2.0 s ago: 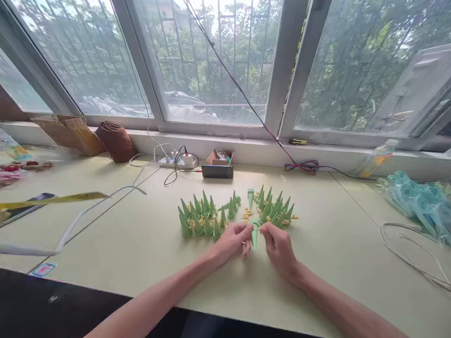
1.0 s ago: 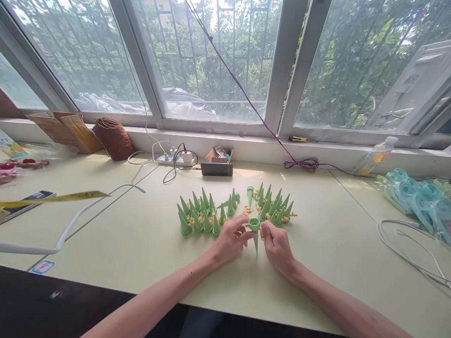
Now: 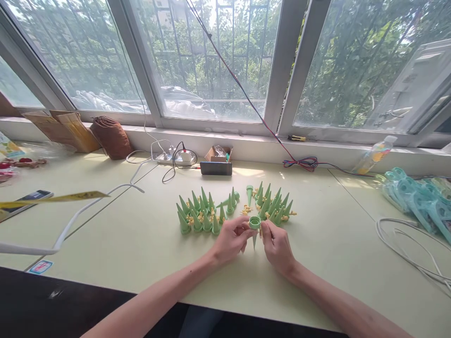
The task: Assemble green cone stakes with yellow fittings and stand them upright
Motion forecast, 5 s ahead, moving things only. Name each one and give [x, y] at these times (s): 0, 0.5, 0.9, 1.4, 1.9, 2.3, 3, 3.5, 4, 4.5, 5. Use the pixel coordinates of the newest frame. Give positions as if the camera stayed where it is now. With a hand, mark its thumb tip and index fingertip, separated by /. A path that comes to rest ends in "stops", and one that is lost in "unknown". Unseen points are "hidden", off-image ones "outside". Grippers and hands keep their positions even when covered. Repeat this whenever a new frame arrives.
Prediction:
green cone stake: [254, 229] [255, 236] [252, 233] [250, 234] [248, 236] [249, 238] [249, 237] [248, 230] [245, 237] [239, 237] [239, 236]
yellow valve fitting: [260, 231] [259, 229] [258, 227] [256, 224] [256, 225] [258, 226] [257, 226] [255, 226] [251, 231] [246, 232] [247, 231]
left hand: [260, 231]/[260, 229] [257, 224]/[255, 231] [255, 220]/[261, 224] [256, 222]/[259, 222] [256, 225]/[259, 224] [257, 225]/[260, 228] [257, 225]/[260, 225] [254, 224]/[252, 215] [249, 230]/[250, 226] [242, 229]/[248, 222] [246, 226]/[249, 222]
right hand: [264, 225]/[264, 239] [263, 224]/[264, 240] [261, 223]/[261, 238] [257, 225]/[260, 239] [258, 227]/[254, 230] [258, 228]/[257, 232] [258, 229]/[256, 231] [264, 221]/[262, 226] [259, 222]/[257, 222] [255, 228]/[248, 217] [253, 230]/[247, 223]

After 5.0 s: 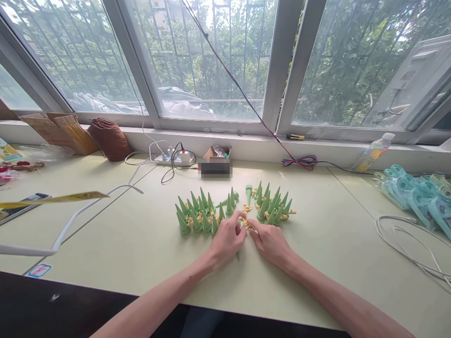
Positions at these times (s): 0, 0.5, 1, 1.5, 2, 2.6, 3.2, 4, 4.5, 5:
yellow valve fitting: [247, 231] [247, 229] [246, 231] [246, 231] [247, 230] [248, 231] [249, 228] [250, 224] stops
right hand: [253, 230]/[246, 222] [255, 229]/[252, 229] [255, 223]/[253, 225] [256, 225]/[254, 227] [256, 231]/[258, 235] [255, 229]/[255, 235] [254, 226]/[253, 233] [254, 225]/[251, 226] [255, 222]/[255, 230] [253, 225]/[253, 226]

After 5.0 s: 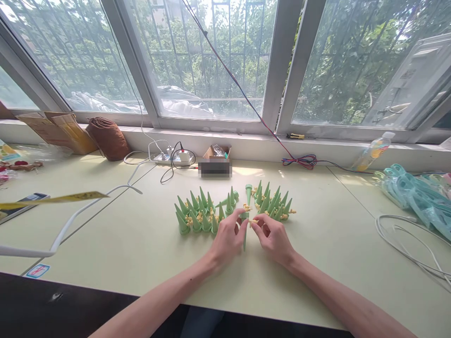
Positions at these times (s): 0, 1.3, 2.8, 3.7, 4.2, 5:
green cone stake: [245, 229] [245, 229] [245, 229] [247, 223] stops
left hand: [248, 220]/[249, 215] [248, 221]/[248, 215] [248, 221]/[249, 216] [254, 229]/[252, 211] [251, 225]/[249, 208] [251, 226]/[251, 210]
right hand: [253, 224]/[253, 226] [255, 223]/[254, 227] [254, 223]/[254, 227] [258, 221]/[264, 234] [256, 221]/[255, 221] [259, 220]/[261, 232]

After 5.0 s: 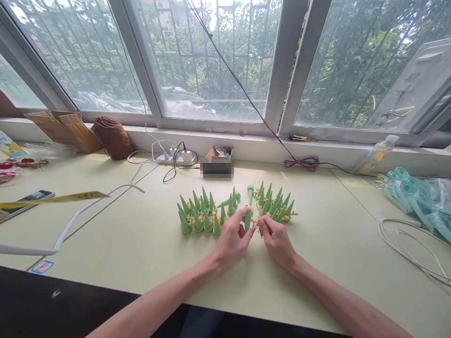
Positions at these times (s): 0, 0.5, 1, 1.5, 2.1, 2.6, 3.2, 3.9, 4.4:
green cone stake: [247, 221] [248, 221] [248, 221] [249, 222] [249, 223] [250, 224] [251, 232] [253, 230] [254, 229]
left hand: [253, 227]/[253, 211] [254, 227]/[253, 212] [254, 227]/[253, 212] [255, 228]/[254, 212] [255, 230]/[255, 214] [254, 230]/[256, 215] [256, 222]/[255, 214] [252, 218]/[251, 229] [252, 216]/[251, 227]
right hand: [260, 221]/[263, 233] [258, 223]/[258, 228] [258, 222]/[258, 230] [260, 222]/[261, 231] [260, 220]/[267, 235] [260, 220]/[265, 235] [262, 218]/[265, 235] [259, 238]/[254, 233] [254, 235]/[253, 231]

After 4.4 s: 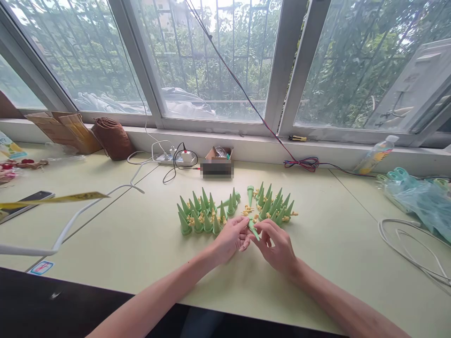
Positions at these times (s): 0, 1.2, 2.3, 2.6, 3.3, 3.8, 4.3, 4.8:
green cone stake: [254, 229] [287, 230] [282, 223] [288, 226] stops
green cone stake: [230, 207] [230, 207] [230, 207] [230, 207] [236, 210] [248, 217] [251, 222] [252, 224]
left hand: [252, 216]/[251, 227] [257, 233]/[263, 227] [258, 238]/[269, 231] [255, 237]/[265, 233] [254, 229]/[260, 231] [255, 225]/[254, 215] [259, 231]/[253, 230] [259, 234]/[255, 231]
right hand: [254, 236]/[253, 231] [291, 213]/[295, 224] [287, 208]/[287, 211] [245, 204]/[243, 199] [238, 198]/[239, 204] [249, 200]/[257, 207] [234, 190]/[235, 185] [227, 203]/[234, 199]

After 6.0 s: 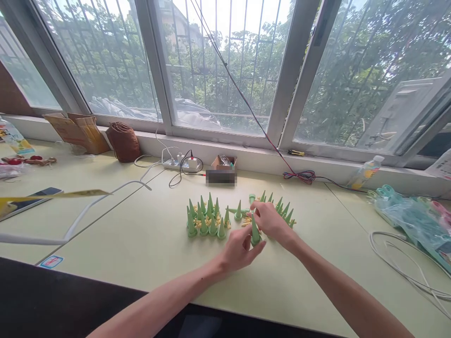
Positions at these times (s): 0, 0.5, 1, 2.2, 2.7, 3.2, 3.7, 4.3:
green cone stake: [255, 233] [245, 222] [247, 218] [255, 218] [254, 217] [253, 223] [252, 223] [252, 219]
left hand: [262, 243]/[257, 243] [253, 227]/[249, 229] [255, 225]/[253, 228] [256, 221]/[257, 229] [256, 225]/[258, 222] [255, 230]/[257, 220] [256, 232]/[256, 226] [256, 227]/[255, 224]
right hand: [250, 212]/[250, 214] [258, 233]/[257, 234] [257, 235]/[257, 237] [258, 229]/[255, 232] [259, 229]/[256, 233] [260, 229]/[257, 235] [260, 229]/[257, 235] [258, 228]/[258, 228]

